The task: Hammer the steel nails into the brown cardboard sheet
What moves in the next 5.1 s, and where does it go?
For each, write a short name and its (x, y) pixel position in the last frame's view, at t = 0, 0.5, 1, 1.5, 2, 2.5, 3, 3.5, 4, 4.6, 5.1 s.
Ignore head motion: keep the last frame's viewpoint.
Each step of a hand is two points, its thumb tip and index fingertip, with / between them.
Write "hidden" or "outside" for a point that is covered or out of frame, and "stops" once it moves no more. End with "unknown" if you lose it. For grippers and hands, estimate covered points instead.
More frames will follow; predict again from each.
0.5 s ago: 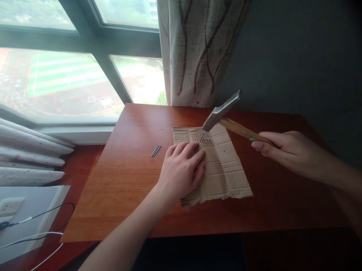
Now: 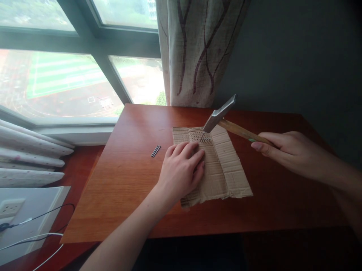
wooden-handled hammer: (236, 129) (237, 126) (237, 127) (236, 128) (229, 134) (228, 137) (229, 135) (292, 114) (296, 116) (306, 124) (303, 125)
left hand: (202, 163)/(206, 155) (202, 163)/(206, 154) (202, 163)/(206, 154) (202, 162)/(206, 154) (202, 162)/(205, 154) (202, 162)/(205, 154) (202, 163)/(206, 154) (202, 163)/(205, 154) (187, 152)/(194, 141) (156, 149)/(153, 151) (156, 149)/(153, 152)
right hand: (250, 146)/(269, 156) (249, 144)/(269, 154) (251, 144)/(271, 154) (248, 146)/(267, 155) (243, 149)/(260, 158) (242, 149)/(259, 159) (244, 148)/(260, 157) (263, 127)/(266, 143) (267, 124)/(264, 139) (270, 127)/(266, 143) (266, 127)/(265, 143)

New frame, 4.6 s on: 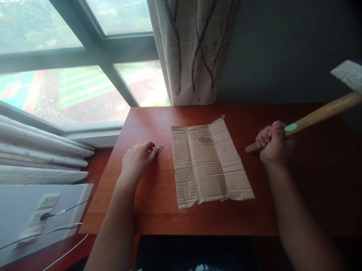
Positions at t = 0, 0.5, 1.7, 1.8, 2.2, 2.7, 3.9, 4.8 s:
steel nail: (157, 151) (157, 150) (195, 136) stops
left hand: (157, 150)/(155, 151) (158, 150)/(155, 152) (195, 135)/(194, 135) stops

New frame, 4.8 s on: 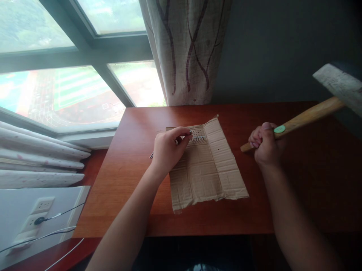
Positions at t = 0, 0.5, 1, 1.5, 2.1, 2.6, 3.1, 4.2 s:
wooden-handled hammer: (310, 114) (310, 115) (310, 115) (311, 116) (311, 115) (301, 114) (235, 128) (225, 123)
right hand: (265, 123)/(264, 141) (264, 123)/(265, 142) (265, 123)/(264, 142) (265, 123)/(264, 141) (265, 122)/(264, 142) (262, 124)/(261, 138) (251, 145)/(271, 154) (241, 142)/(262, 150)

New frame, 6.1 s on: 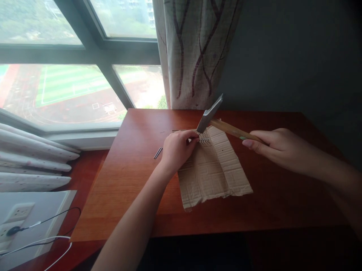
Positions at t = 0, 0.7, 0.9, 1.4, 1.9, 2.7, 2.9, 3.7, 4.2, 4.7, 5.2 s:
wooden-handled hammer: (227, 128) (231, 131) (230, 132) (231, 133) (230, 132) (229, 134) (230, 133) (227, 130) (223, 135) (222, 135) (227, 130)
left hand: (196, 140)/(198, 140) (206, 155)/(205, 155) (212, 164)/(212, 162) (209, 164)/(208, 161) (210, 168)/(206, 153) stops
right hand: (242, 143)/(262, 153) (246, 147)/(262, 156) (246, 149)/(262, 158) (245, 149)/(264, 158) (244, 147)/(264, 156) (243, 150)/(259, 158) (243, 149)/(260, 157) (240, 146)/(259, 155) (238, 148)/(253, 156) (236, 148)/(252, 157) (240, 145)/(261, 154)

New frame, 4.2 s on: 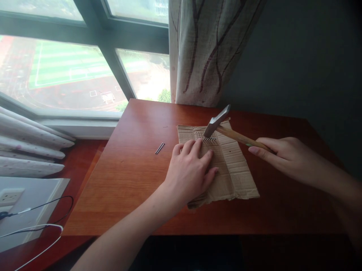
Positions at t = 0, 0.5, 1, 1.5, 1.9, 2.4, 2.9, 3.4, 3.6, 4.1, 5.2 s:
wooden-handled hammer: (232, 135) (231, 135) (238, 130) (247, 126) (244, 126) (244, 124) (244, 127) (260, 124) (261, 124) (259, 126) (264, 117)
steel nail: (159, 148) (159, 148) (159, 148) (159, 148) (159, 148) (159, 148) (159, 148) (159, 148) (161, 146) (160, 146) (186, 130)
left hand: (216, 168)/(212, 154) (216, 168)/(212, 155) (216, 168)/(212, 154) (184, 133)/(181, 130) (183, 133)/(175, 136) (188, 139)/(178, 138) (189, 142)/(178, 141) (155, 142)/(154, 143) (161, 146)/(157, 148) (159, 147)/(155, 148) (185, 131)/(182, 130)
right hand: (249, 150)/(262, 160) (246, 150)/(261, 161) (251, 147)/(272, 158) (257, 145)/(265, 156) (240, 151)/(250, 154) (239, 150)/(247, 153) (241, 150)/(248, 155) (254, 139)/(257, 151) (255, 139)/(258, 151) (254, 141)/(258, 152) (254, 131)/(254, 141)

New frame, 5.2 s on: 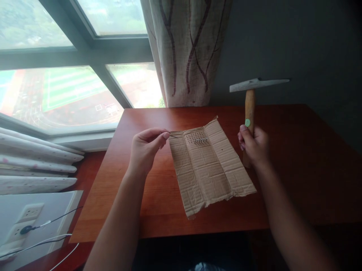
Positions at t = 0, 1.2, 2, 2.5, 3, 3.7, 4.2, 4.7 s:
wooden-handled hammer: (249, 111) (241, 113) (240, 114) hidden hidden (226, 131) (224, 125) (220, 131)
steel nail: (170, 134) (191, 136) (191, 139) stops
left hand: (169, 135)/(168, 134) (191, 137)/(189, 137) (192, 140)/(190, 140) (192, 140)/(190, 140) (191, 142)/(190, 141) (192, 142)/(193, 141) stops

